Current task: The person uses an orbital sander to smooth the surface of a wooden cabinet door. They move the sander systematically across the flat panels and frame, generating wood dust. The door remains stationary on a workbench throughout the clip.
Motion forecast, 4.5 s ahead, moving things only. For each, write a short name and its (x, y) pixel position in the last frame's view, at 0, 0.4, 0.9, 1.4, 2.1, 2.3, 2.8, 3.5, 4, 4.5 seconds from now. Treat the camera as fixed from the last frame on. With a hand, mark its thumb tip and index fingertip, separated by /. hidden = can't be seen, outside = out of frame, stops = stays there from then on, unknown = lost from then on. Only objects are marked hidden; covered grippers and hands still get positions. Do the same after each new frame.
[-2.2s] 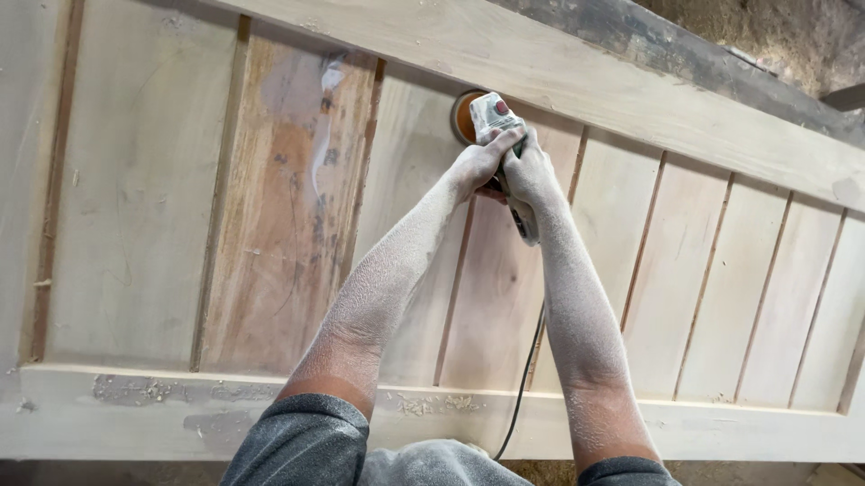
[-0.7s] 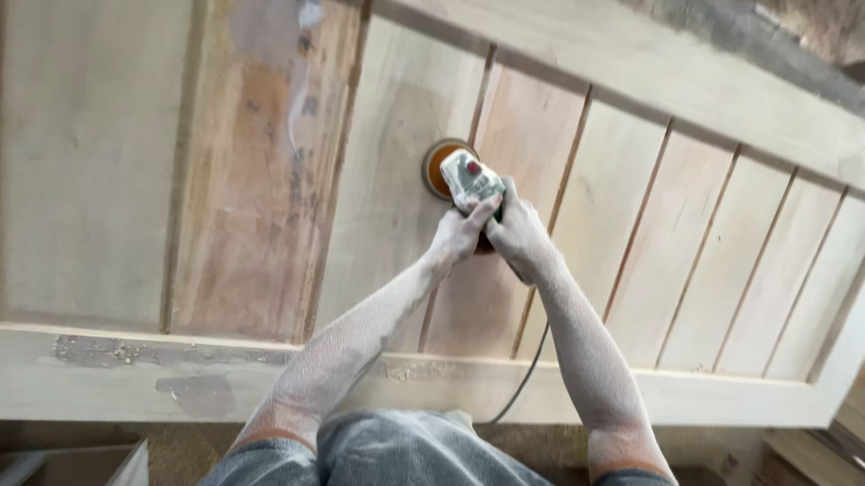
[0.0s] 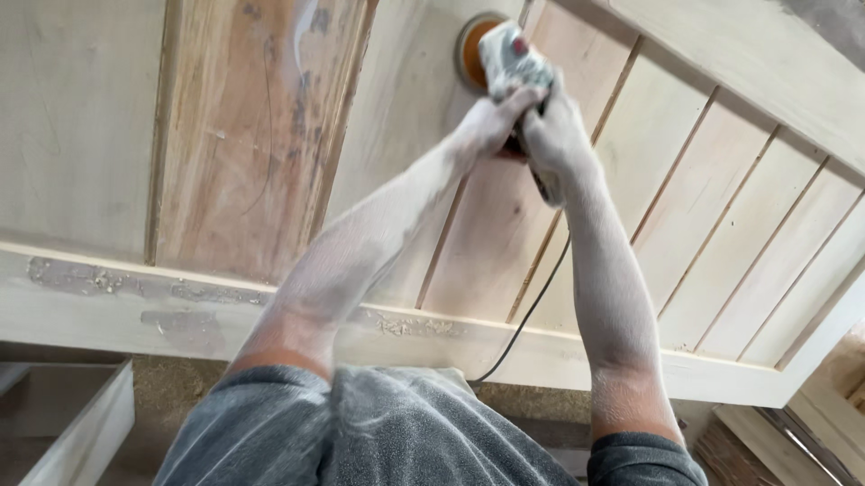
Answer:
corded power sander with orange disc: (516, 70) (422, 277) (466, 212) (488, 168) (434, 207) (455, 156) (506, 33) (372, 281) (424, 141) (492, 12)
left hand: (533, 92)/(531, 113) (447, 294)/(448, 276) (491, 236)/(490, 225) (511, 191)/(509, 185) (461, 225)/(466, 213) (489, 173)/(493, 168) (526, 58)/(520, 90) (404, 288)/(410, 271) (456, 159)/(463, 151) (513, 28)/(516, 72)
right hand: (527, 105)/(534, 71) (437, 298)/(444, 254) (484, 238)/(489, 199) (496, 196)/(504, 162) (457, 232)/(452, 185) (481, 182)/(482, 138) (513, 68)/(514, 34) (400, 299)/(389, 250) (453, 170)/(443, 124) (510, 43)/(506, 14)

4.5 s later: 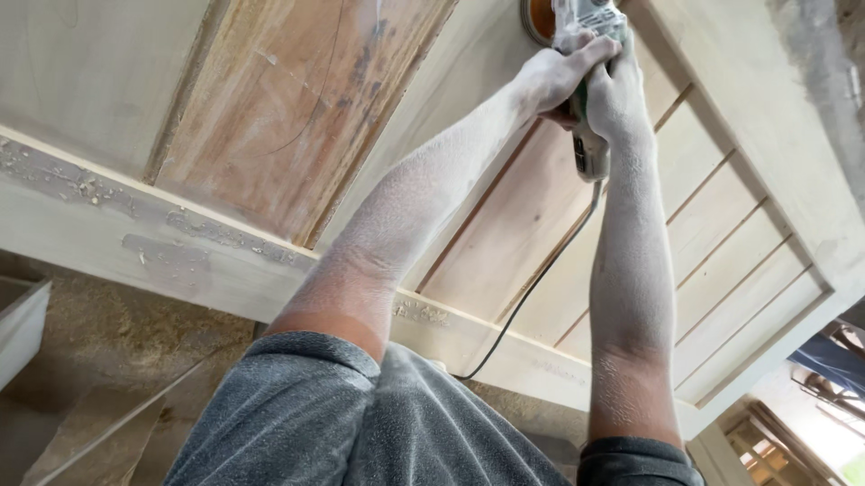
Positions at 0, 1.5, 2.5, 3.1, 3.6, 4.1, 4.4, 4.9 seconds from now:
corded power sander with orange disc: (588, 24) outside (523, 90) (508, 188) (463, 256) (535, 169) (574, 95) (581, 117)
left hand: (611, 47)/(586, 89) (602, 11)/(571, 60) (530, 123)/(515, 147) (518, 217)/(510, 224) (481, 286)/(477, 265) (553, 198)/(539, 188) (593, 124)/(571, 137) (608, 83)/(589, 113)
right hand: (595, 60)/(597, 31) (586, 40)/(603, 14) (518, 129)/(537, 101) (505, 215)/(522, 181) (472, 286)/(484, 248) (536, 194)/(550, 172) (577, 127)/(593, 94) (599, 93)/(605, 75)

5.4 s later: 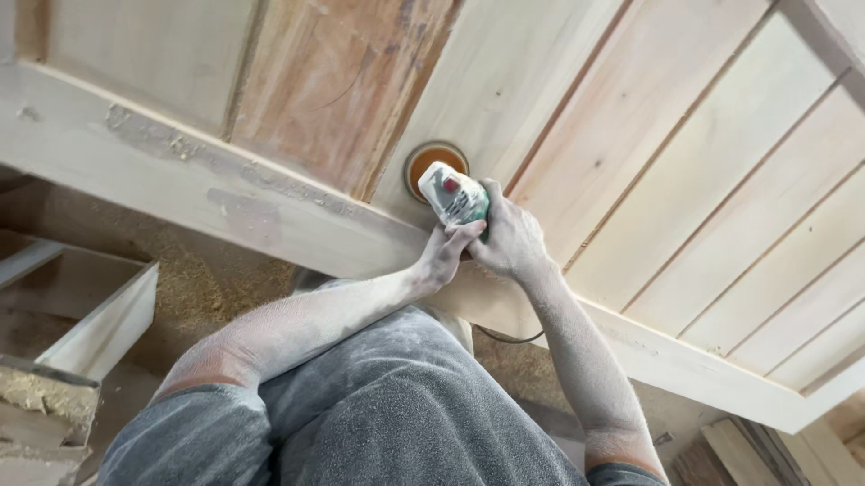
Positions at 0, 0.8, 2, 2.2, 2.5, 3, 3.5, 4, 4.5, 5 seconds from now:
corded power sander with orange disc: (454, 196) (370, 169) (323, 168) (357, 183) (308, 163) (243, 135) (372, 193) (257, 141) (381, 199) (248, 132)
left hand: (481, 219)/(487, 203) (393, 195)/(410, 186) (342, 193)/(366, 187) (377, 210)/(388, 199) (329, 189)/(356, 187) (271, 161)/(309, 160) (394, 222)/(410, 213) (282, 173)/(319, 174) (399, 227)/(413, 214) (276, 162)/(311, 158)
right hand: (476, 226)/(486, 177) (378, 203)/(385, 159) (321, 200)/(334, 159) (347, 212)/(363, 174) (306, 198)/(317, 155) (243, 171)/(252, 121) (368, 225)/(382, 182) (274, 180)/(289, 133) (370, 225)/(387, 188) (258, 168)/(260, 116)

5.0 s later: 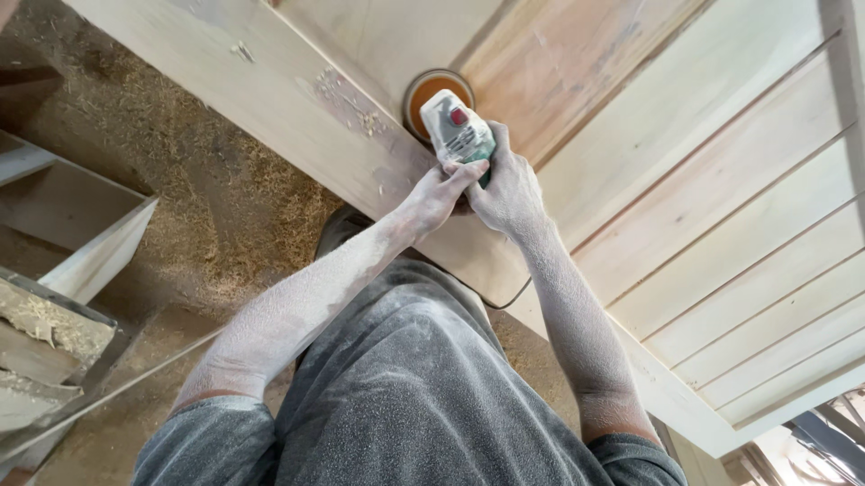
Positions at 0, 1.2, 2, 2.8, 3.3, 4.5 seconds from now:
corded power sander with orange disc: (458, 132) outside outside outside outside outside
left hand: (479, 166)/(487, 164) (566, 36)/(569, 43) outside outside outside outside
right hand: (470, 169)/(484, 124) (561, 40)/(576, 15) outside outside outside outside

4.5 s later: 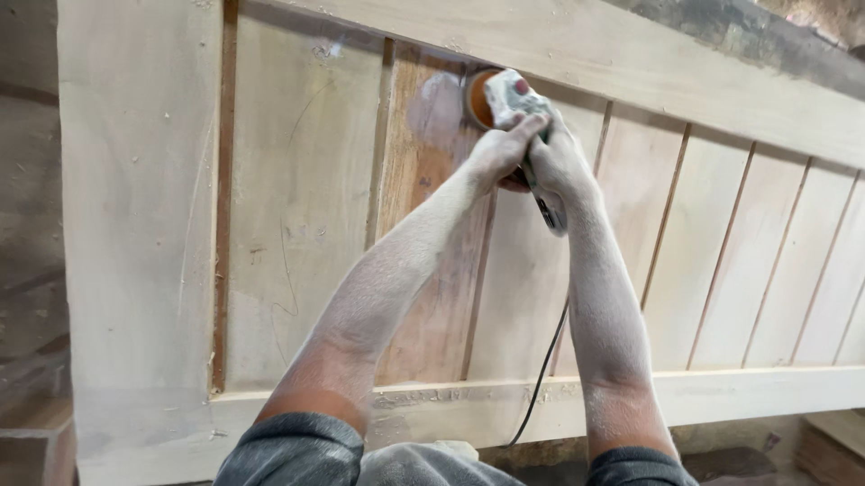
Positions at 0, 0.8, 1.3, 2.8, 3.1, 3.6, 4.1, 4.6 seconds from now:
corded power sander with orange disc: (519, 107) (432, 76) (481, 199) (424, 247) (420, 253) (465, 110) (495, 108) (484, 101)
left hand: (542, 112)/(525, 132) (456, 92)/(460, 120) (503, 219)/(507, 227) (453, 270)/(457, 255) (447, 272)/(456, 266) (487, 122)/(488, 144) (512, 117)/(507, 145) (502, 107)/(501, 129)
right hand: (535, 128)/(534, 104) (461, 109)/(463, 79) (501, 232)/(502, 201) (447, 275)/(449, 235) (445, 280)/(450, 244) (488, 134)/(485, 110) (508, 128)/(507, 98) (500, 122)/(501, 83)

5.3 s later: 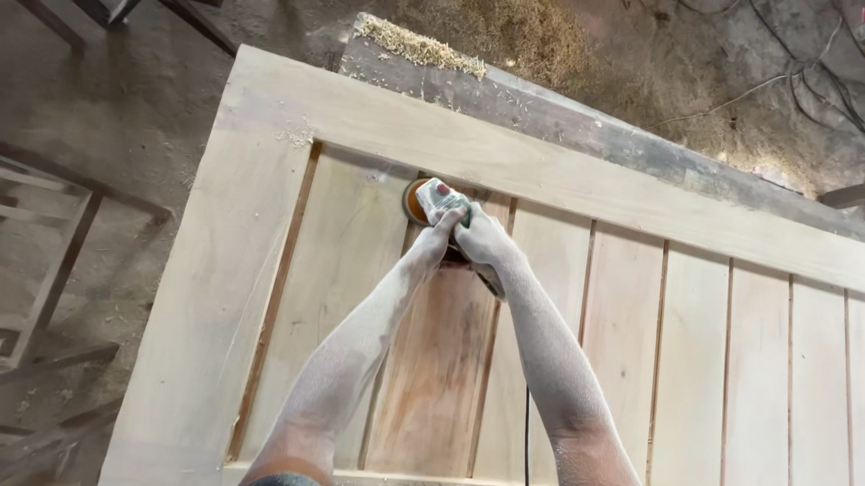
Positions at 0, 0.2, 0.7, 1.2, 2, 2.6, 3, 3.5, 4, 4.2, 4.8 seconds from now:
corded power sander with orange disc: (443, 204) (475, 209) (489, 329) (449, 403) (429, 406) (468, 403) (494, 371) (488, 441) (487, 428) (487, 441) (497, 367)
left hand: (459, 209)/(468, 227) (489, 215)/(492, 233) (504, 351)/(508, 350) (475, 422)/(479, 414) (456, 423)/(463, 410) (498, 421)/(502, 408) (516, 396)/(518, 388) (518, 463)/(516, 445) (516, 456)/(517, 439) (517, 465)/(516, 446) (520, 393)/(523, 385)
right hand: (462, 224)/(462, 205) (487, 224)/(485, 208) (502, 358)/(506, 332) (469, 427)/(474, 395) (457, 433)/(459, 400) (493, 430)/(495, 398) (517, 404)/(515, 378) (507, 470)/(511, 436) (510, 459)/(511, 428) (509, 472)/(511, 436) (517, 401)/(516, 377)

